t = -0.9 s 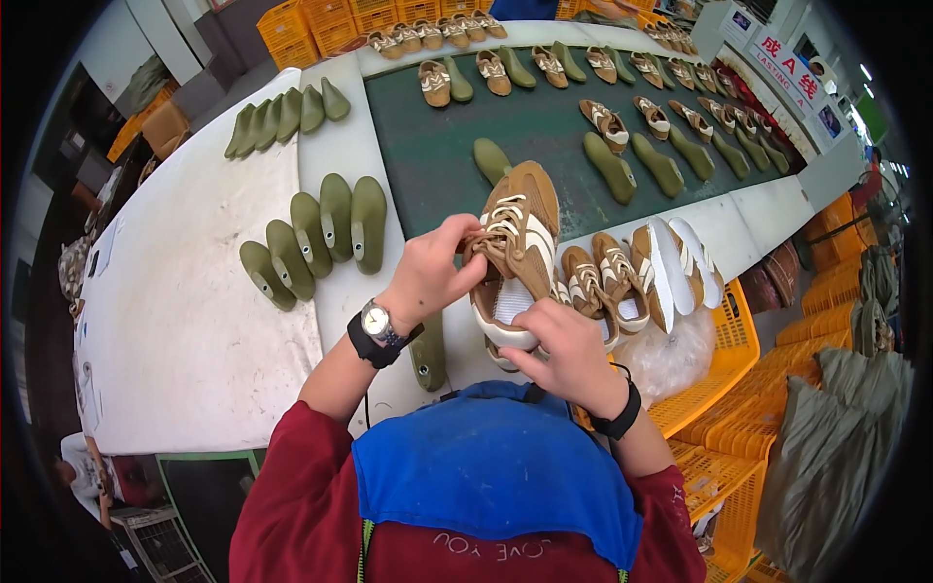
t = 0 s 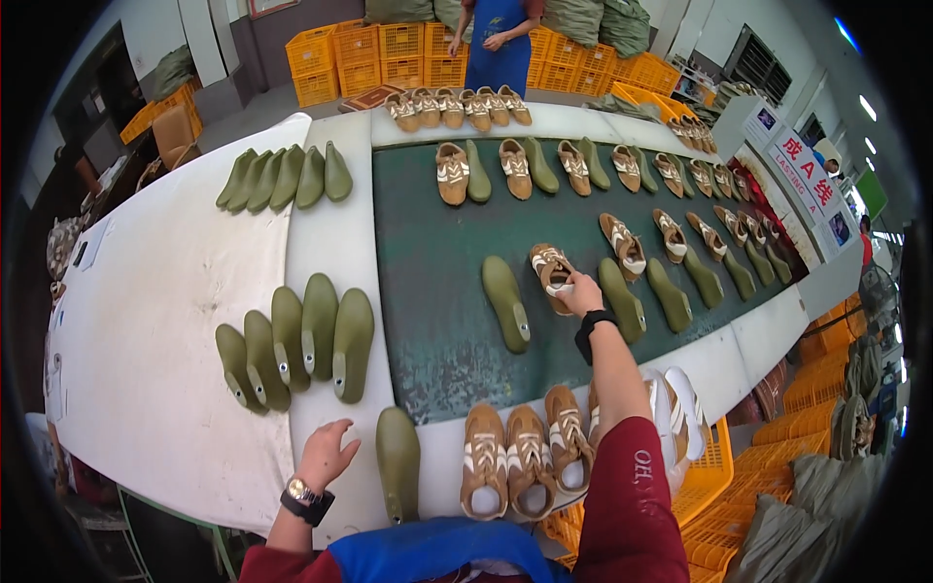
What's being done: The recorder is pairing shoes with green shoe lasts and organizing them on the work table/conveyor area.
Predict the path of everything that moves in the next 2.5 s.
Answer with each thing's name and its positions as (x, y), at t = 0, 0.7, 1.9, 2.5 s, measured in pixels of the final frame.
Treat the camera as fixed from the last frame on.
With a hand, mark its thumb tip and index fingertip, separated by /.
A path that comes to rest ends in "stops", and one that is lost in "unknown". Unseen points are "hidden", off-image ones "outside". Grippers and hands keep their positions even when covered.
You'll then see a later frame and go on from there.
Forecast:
brown sneaker with white stripes: (554, 277) (561, 247) stops
left hand: (357, 445)/(350, 424) (360, 364)/(346, 326) (355, 367)/(336, 325) (365, 381)/(343, 338)
right hand: (558, 295)/(567, 285) (597, 341)/(586, 320) (543, 490)/(548, 476) (528, 508)/(531, 498)

